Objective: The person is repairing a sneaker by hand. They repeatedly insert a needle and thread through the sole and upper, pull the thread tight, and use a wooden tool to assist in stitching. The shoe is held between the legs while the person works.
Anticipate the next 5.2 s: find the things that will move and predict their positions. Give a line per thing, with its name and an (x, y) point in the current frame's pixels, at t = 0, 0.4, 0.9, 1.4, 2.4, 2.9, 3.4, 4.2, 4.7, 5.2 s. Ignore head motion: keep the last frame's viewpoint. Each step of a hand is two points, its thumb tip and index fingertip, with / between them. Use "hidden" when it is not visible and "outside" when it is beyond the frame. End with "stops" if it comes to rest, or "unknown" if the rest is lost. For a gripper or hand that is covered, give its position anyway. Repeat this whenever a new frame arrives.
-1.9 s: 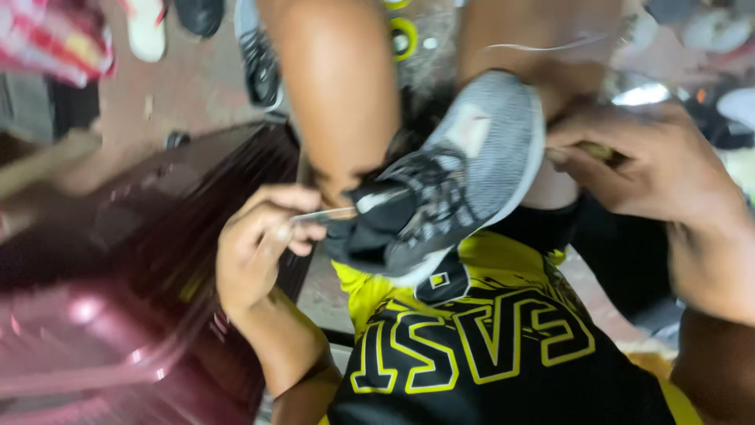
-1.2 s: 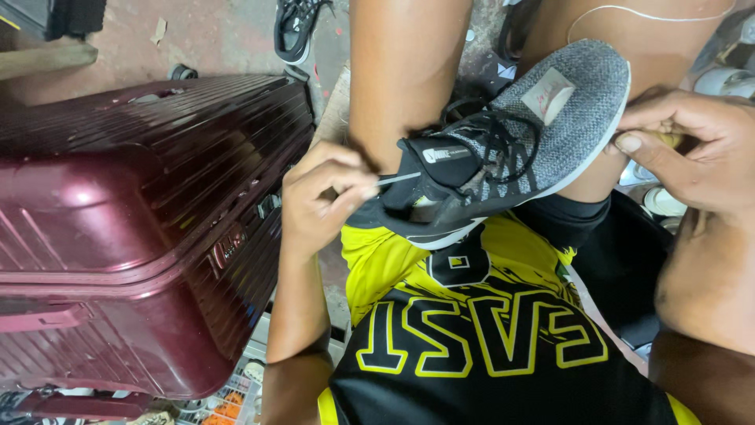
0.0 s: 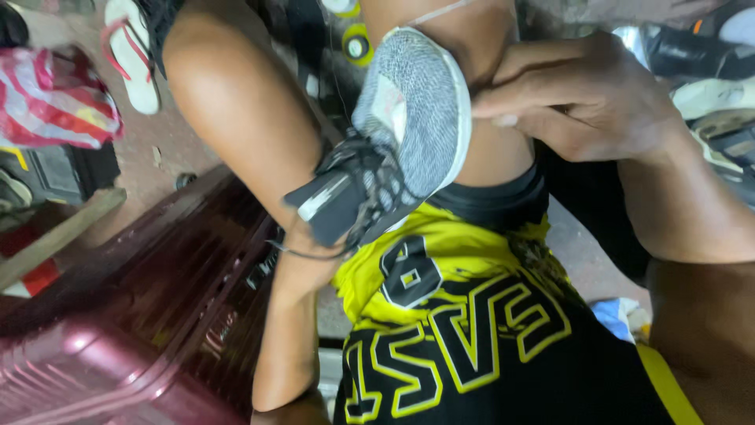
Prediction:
grey and black knit sneaker: (395, 148) (405, 147) (426, 154) (419, 163) (403, 148) (393, 156) (422, 116) (422, 116) (422, 116) (399, 101)
wooden-handled stitching awl: hidden hidden hidden (497, 102) hidden hidden hidden (534, 90) (501, 95) (552, 114)
white stitching thread: (439, 13) (421, 20) (448, 28) (439, 37) (446, 13) (493, 85) (486, 103) (477, 123) (459, 123) (481, 130)
left hand: (355, 215)/(357, 192) (413, 180)/(417, 167) (438, 192)/(436, 185) (429, 191)/(419, 186) (342, 123)/(361, 166) (360, 192)/(375, 181) (433, 175)/(422, 163) (429, 143)/(434, 65) (422, 127)/(422, 70) (493, 150)/(475, 60)
right hand: (497, 118)/(479, 111) (524, 108)/(489, 100) (568, 112)/(531, 94) (568, 123)/(523, 110) (486, 124)/(551, 85) (538, 69)/(597, 53) (513, 120)/(584, 98) (495, 115)/(501, 121) (483, 139)/(477, 137) (511, 144)/(510, 135)

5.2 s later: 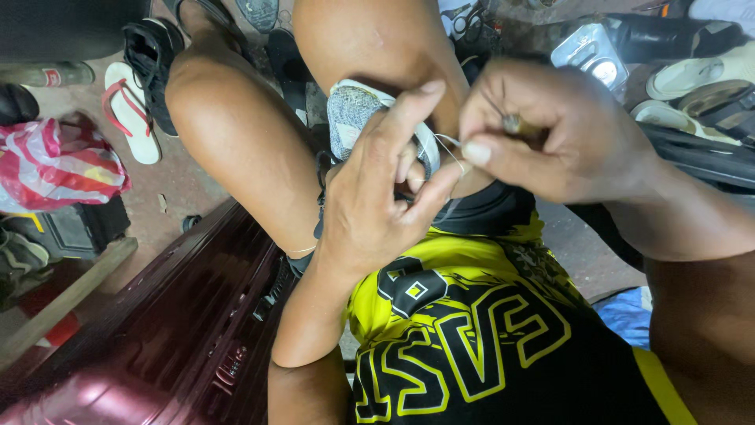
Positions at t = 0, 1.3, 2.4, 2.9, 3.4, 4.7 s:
grey and black knit sneaker: (360, 136) (362, 139) (373, 167) (381, 159) (395, 146) (373, 166)
wooden-handled stitching awl: (514, 124) hidden (466, 86) (480, 76) (496, 49) hidden
white stitching thread: (448, 148) (467, 84) (469, 143) (338, 239) (462, 115) (443, 162)
left hand: (463, 165)/(427, 89) (470, 168)/(431, 81) (365, 256)/(312, 217) (332, 249)/(334, 279) (317, 283)/(313, 296) (356, 224)/(352, 212)
right hand: (481, 156)/(479, 147) (612, 66)/(609, 57) (435, 125)/(431, 56) (434, 104)/(474, 94) (467, 87)/(492, 77) (436, 143)/(434, 101)

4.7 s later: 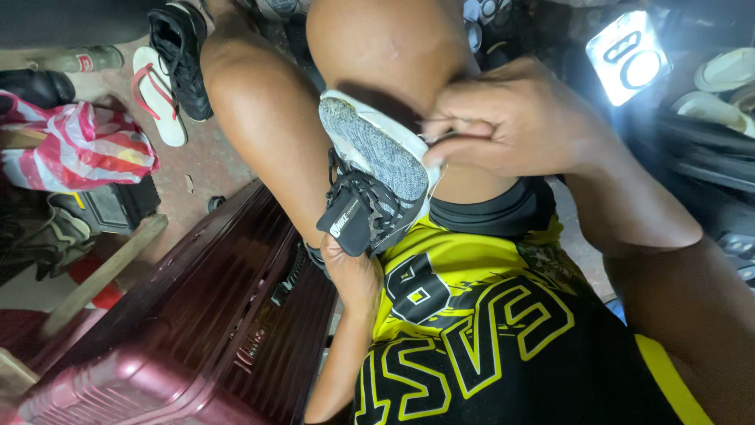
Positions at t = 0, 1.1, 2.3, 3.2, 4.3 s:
grey and black knit sneaker: (375, 175) (364, 179) (350, 196) (324, 230) (372, 217)
white stitching thread: (436, 177) hidden (433, 162) (396, 147) (416, 140)
left hand: (364, 221)/(360, 210) (377, 247)/(379, 245) (397, 221)/(296, 103) (360, 294)/(286, 163) (398, 232)/(342, 118)
right hand: (430, 159)/(429, 120) (337, 168)/(353, 157) (495, 137)/(471, 118) (394, 239)/(351, 240) (491, 175)/(432, 180)

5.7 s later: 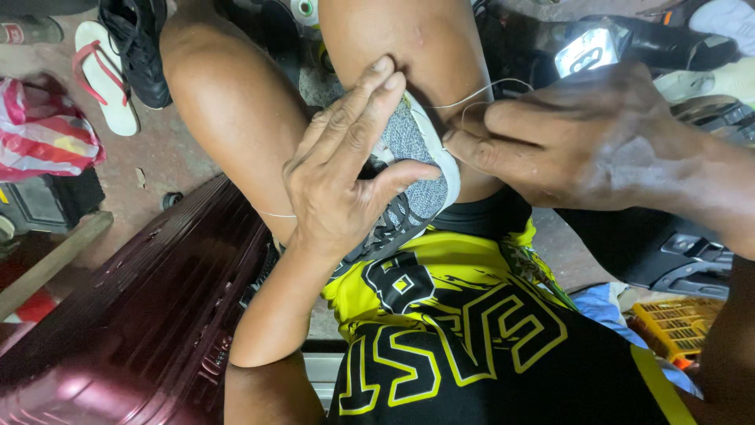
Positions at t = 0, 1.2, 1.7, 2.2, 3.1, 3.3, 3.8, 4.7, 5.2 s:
grey and black knit sneaker: (407, 177) (388, 151) (345, 203) (322, 171) (312, 133) (328, 129) (380, 113) (317, 165) (371, 127)
wooden-handled stitching awl: hidden (481, 174) (435, 178) (454, 159) (533, 81) (533, 81) (533, 81) (533, 81) (539, 115)
white stitching thread: (478, 94) (474, 152) (474, 152) hidden hidden hidden hidden hidden (277, 199)
left hand: (440, 167)/(392, 77) (372, 225)/(347, 236) (297, 233)/(322, 223) (269, 204)/(300, 186) (247, 174)/(276, 146) (297, 215)/(300, 183) (342, 211)/(363, 172) (197, 216)/(259, 127) (386, 167)/(380, 131)
right hand: (502, 147)/(461, 139) (472, 103)/(462, 89) (450, 99)/(438, 75) (412, 254)/(355, 253) (420, 117)/(405, 93) (426, 104)/(382, 45) (482, 67)/outside (462, 192)/(468, 147) (510, 136)/(480, 112)

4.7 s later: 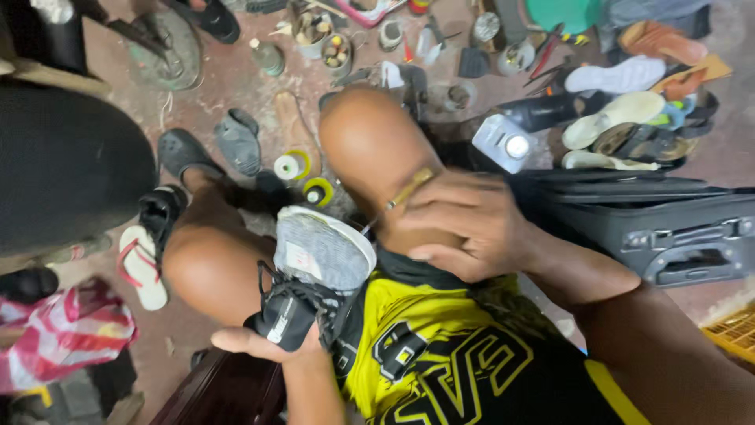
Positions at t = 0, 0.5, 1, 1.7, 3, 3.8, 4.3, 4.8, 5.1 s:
grey and black knit sneaker: (313, 274) (348, 233) (353, 230) (362, 232) (359, 224) (317, 172) (343, 171) (335, 177) (332, 191)
wooden-handled stitching awl: (407, 191) (419, 197) (429, 202) (424, 197) hidden (328, 47) stops
white stitching thread: hidden (286, 311) (284, 309) (287, 312) (283, 304) (278, 300) (291, 287) (288, 288) (281, 295)
left hand: (223, 341)/(263, 258) (368, 259)/(356, 234) (400, 236)/(390, 217) (409, 237)/(417, 230) (341, 268)/(348, 236) (216, 194)/(270, 134) (250, 186)/(295, 128) (245, 195)/(295, 134) (239, 213)/(291, 146)
right hand: (405, 249)/(397, 219) (438, 205)/(408, 196) (469, 215)/(430, 204) (462, 219)/(443, 208) (440, 195)/(417, 190) (379, 176)/(382, 167) (389, 169)/(405, 168) (375, 162)/(390, 161) (370, 160)/(384, 154)

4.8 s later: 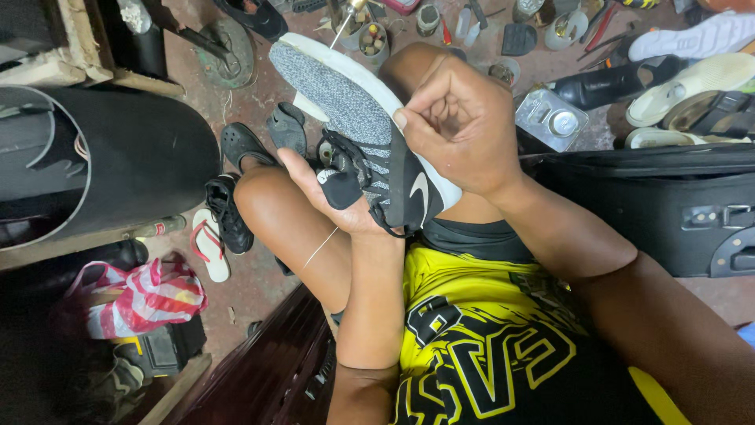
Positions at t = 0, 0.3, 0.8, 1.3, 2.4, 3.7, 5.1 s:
grey and black knit sneaker: (363, 136) (360, 148) (367, 162) (374, 167) (384, 157) (389, 164) (395, 193)
white stitching thread: (321, 247) (315, 254) (308, 257) (300, 261) (317, 262) (312, 272) (307, 282)
left hand: (282, 155)/(327, 97) (277, 173)/(324, 110) (285, 194)/(306, 165) (302, 261)/(275, 233) (257, 297)/(243, 293) (371, 229)/(373, 234) (381, 234)/(387, 225)
right hand: (402, 117)/(417, 114) (393, 110)/(406, 101) (355, 266)/(347, 208) (363, 188)/(373, 173) (383, 153)/(406, 155) (361, 223)/(368, 206) (478, 151)/(462, 147)

